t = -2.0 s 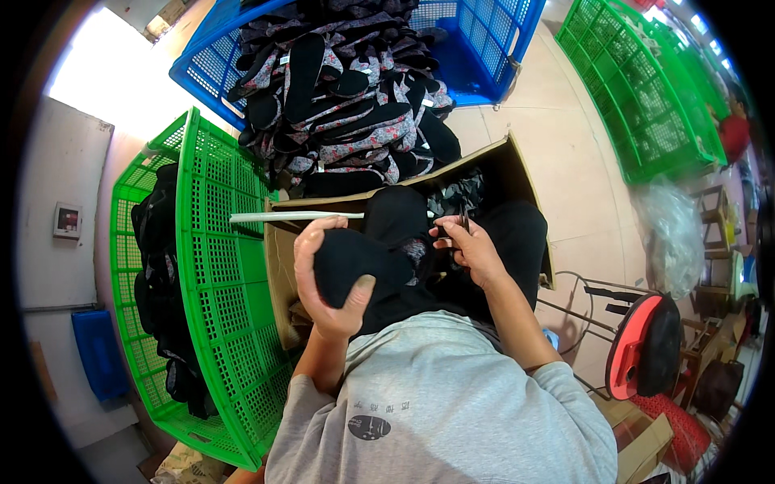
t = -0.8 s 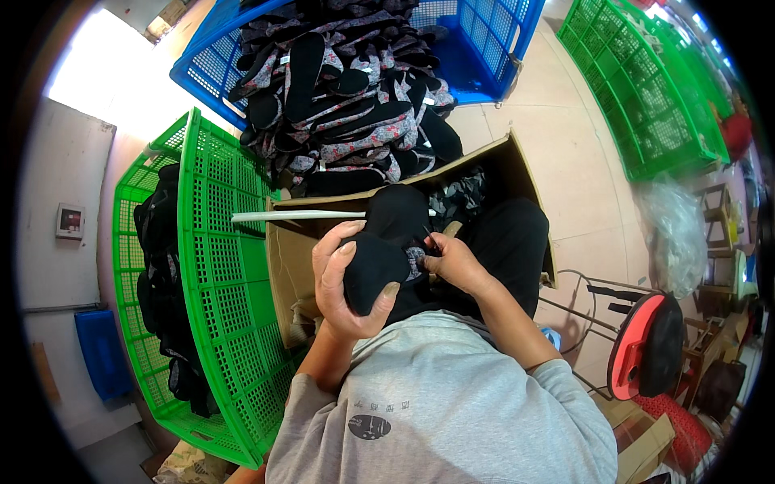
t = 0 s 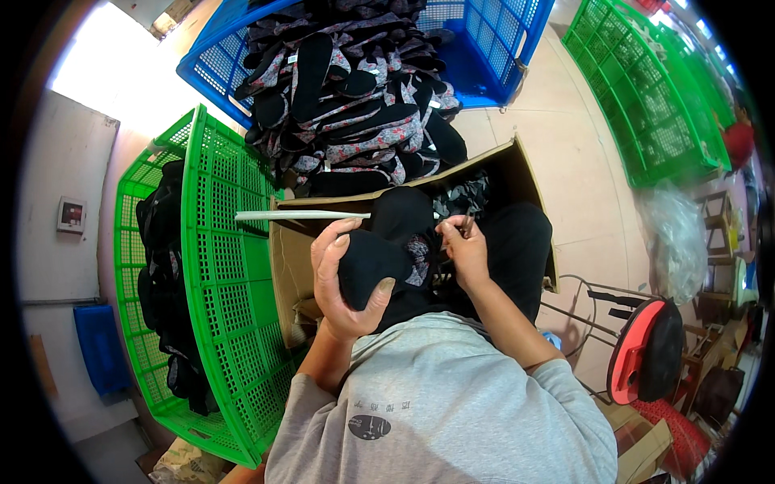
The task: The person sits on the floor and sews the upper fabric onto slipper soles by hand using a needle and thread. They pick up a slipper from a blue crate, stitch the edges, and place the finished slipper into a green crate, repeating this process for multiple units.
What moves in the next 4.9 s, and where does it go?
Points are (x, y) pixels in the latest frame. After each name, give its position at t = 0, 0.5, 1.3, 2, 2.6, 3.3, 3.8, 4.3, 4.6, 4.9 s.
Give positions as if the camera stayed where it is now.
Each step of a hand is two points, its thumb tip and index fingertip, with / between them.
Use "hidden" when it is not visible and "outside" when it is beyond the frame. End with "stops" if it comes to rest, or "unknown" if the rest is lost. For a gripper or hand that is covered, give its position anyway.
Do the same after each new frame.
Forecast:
black slipper with floral lining: (380, 266) (381, 265) (347, 252) (401, 244) (387, 248) stops
small dark thread snips: (466, 226) (460, 230) (452, 234) (471, 231) (463, 234) (462, 232) (475, 230) (458, 240) (460, 242) (486, 225)
left hand: (392, 276)/(345, 233) (392, 274)/(348, 232) (300, 251)/(264, 221) (329, 232)/(331, 225) (434, 263)/(429, 244) (438, 264)/(438, 247) (431, 256)/(420, 246) (437, 260)/(431, 250) stops
right hand: (443, 225)/(444, 226) (441, 232)/(438, 235) (444, 233)/(433, 238) (479, 220)/(458, 222) (455, 231)/(434, 229) (456, 226)/(438, 234) (458, 230)/(454, 225) (440, 249)/(441, 240) (440, 245)/(444, 242) (470, 222)/(468, 231)

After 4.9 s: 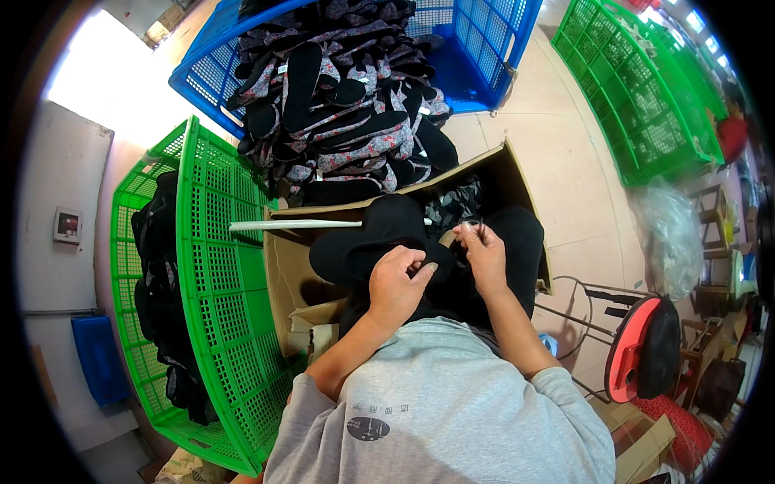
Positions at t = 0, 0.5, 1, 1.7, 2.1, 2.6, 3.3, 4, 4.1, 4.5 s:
black slipper with floral lining: (373, 255) (376, 254) (396, 258) (392, 257) (391, 258) (392, 258) (392, 259) (392, 258) (391, 258) (417, 223)
left hand: (431, 267)/(422, 261) (446, 280)/(439, 276) (487, 453)/(541, 439) (460, 483)/outside (468, 479)/(531, 482) (463, 476)/(530, 483) (453, 477)/(540, 478) (450, 478)/(544, 471) (480, 461)/(558, 432) (417, 257)/(417, 239)
right hand: (461, 227)/(459, 237) (444, 250)/(431, 269) (447, 265)/(430, 273) (434, 270)/(420, 267) (435, 272)/(420, 267) (434, 274)/(420, 266) (434, 272)/(420, 266) (435, 272)/(420, 266) (434, 271)/(420, 266) (454, 265)/(437, 251)

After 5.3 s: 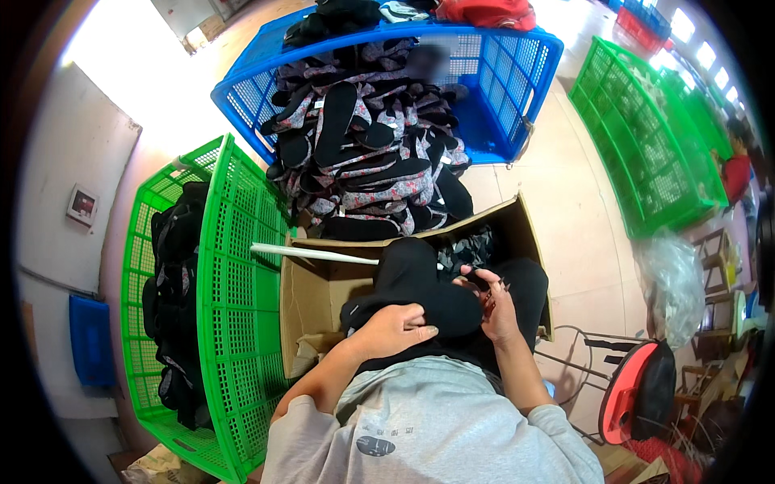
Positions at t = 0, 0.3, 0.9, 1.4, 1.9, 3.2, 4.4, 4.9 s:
black slipper with floral lining: (412, 312) (403, 322) (405, 323) (427, 278) (441, 259) (429, 318) (165, 307) hidden
small dark thread snips: (478, 280) (463, 294) (465, 290) hidden hidden hidden (470, 308) (464, 309)
left hand: (434, 331)/(409, 329) (436, 332)/(435, 335) (449, 313)/(447, 294) (399, 252)/(422, 242) (449, 303)/(444, 274) (387, 302)/(386, 288) (242, 298)/(227, 292) (361, 274)/(359, 263)
right hand: (491, 281)/(474, 275) (462, 300)/(452, 301) (462, 285)/(453, 296) (437, 320)/(428, 294) (466, 290)/(443, 290) (485, 324)/(461, 323) (462, 309)/(453, 308) (455, 310)/(443, 309)

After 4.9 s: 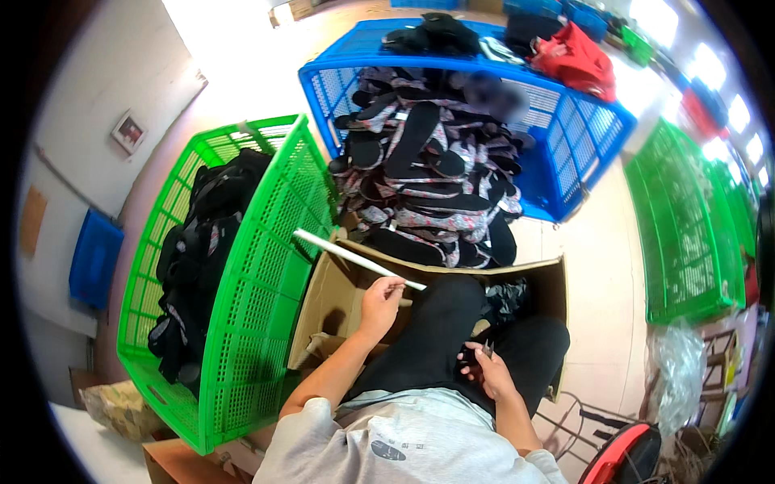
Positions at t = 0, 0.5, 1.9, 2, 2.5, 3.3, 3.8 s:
floral slipper with black sole: (441, 219) (444, 219) (395, 368) (395, 369) (406, 368) stops
small dark thread snips: (486, 352) (480, 355) (471, 352) (471, 353) (491, 349) (505, 341) (452, 358)
left hand: (400, 292)/(400, 280) (455, 227)/(443, 211) (418, 355)/(437, 349) (423, 352)/(448, 344) (434, 346)/(453, 340) (435, 345)/(442, 335) (429, 347)/(429, 340)
right hand: (477, 350)/(466, 347) (466, 357)/(458, 350) (454, 355)/(456, 342) (452, 355)/(455, 342) (475, 346)/(474, 338) (488, 339)/(480, 336) (462, 355)/(440, 360)

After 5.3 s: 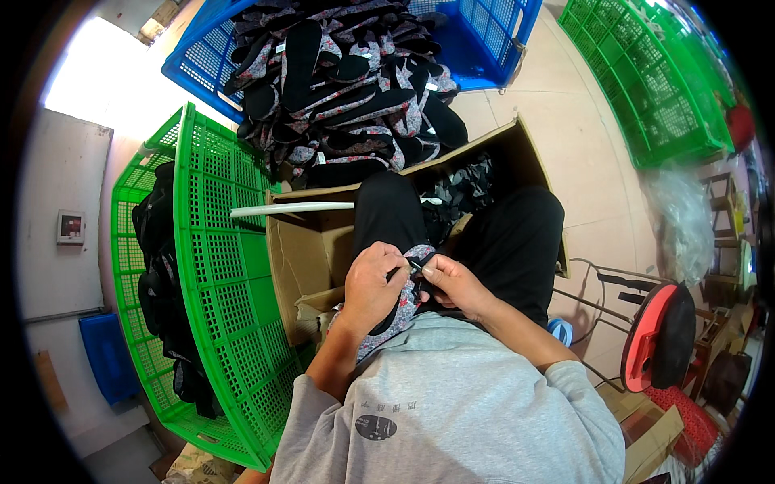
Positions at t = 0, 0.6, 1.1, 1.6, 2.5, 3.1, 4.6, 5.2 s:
floral slipper with black sole: (392, 302) (383, 301) (384, 291) (385, 296) (382, 291) (382, 290) (390, 288) (394, 292)
small dark thread snips: (420, 269) (435, 271) (432, 274) (426, 273) (436, 263) (430, 264) (474, 228) (446, 269)
left hand: (405, 270)/(405, 267) (418, 224)/(426, 216) (406, 297)/(405, 285) (403, 275)/(395, 258) (416, 268)/(415, 265) (418, 269)/(418, 264) (433, 251)/(429, 250) (442, 229)/(440, 232)
right hand: (425, 268)/(423, 277) (442, 264)/(438, 274) (439, 268)/(435, 275) (434, 272)/(430, 270) (430, 274)/(435, 259) (428, 272)/(432, 262) (454, 232)/(458, 220) (452, 267)/(445, 265)

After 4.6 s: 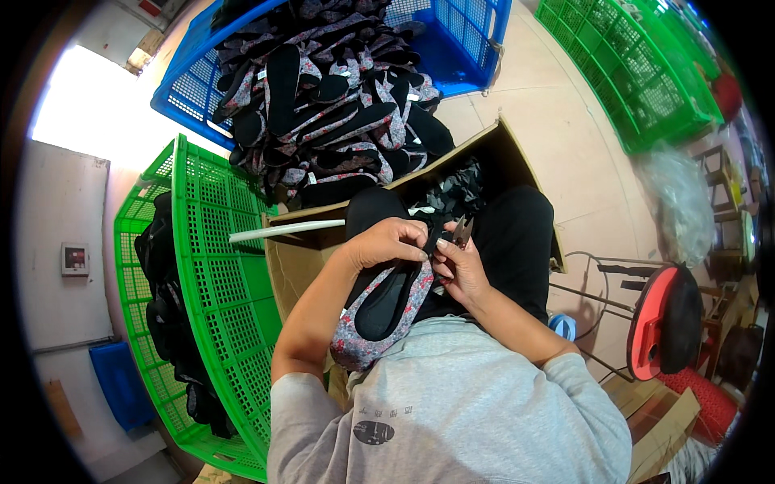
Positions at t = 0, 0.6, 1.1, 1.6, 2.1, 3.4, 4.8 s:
small dark thread snips: (461, 234) (438, 276) (428, 258) (427, 254) (428, 253) (428, 268) (425, 266)
left hand: (423, 260)/(419, 260) (431, 238)/(429, 241) (433, 238)/(430, 244) (435, 238)/(433, 245) (435, 238)/(434, 245) (408, 262)/(413, 254) (405, 261)/(409, 252)
right hand: (442, 239)/(445, 227) (444, 274)/(437, 272) (433, 260)/(429, 267) (433, 257)/(428, 262) (434, 257)/(430, 262) (432, 272)/(428, 269) (427, 271)/(425, 269)

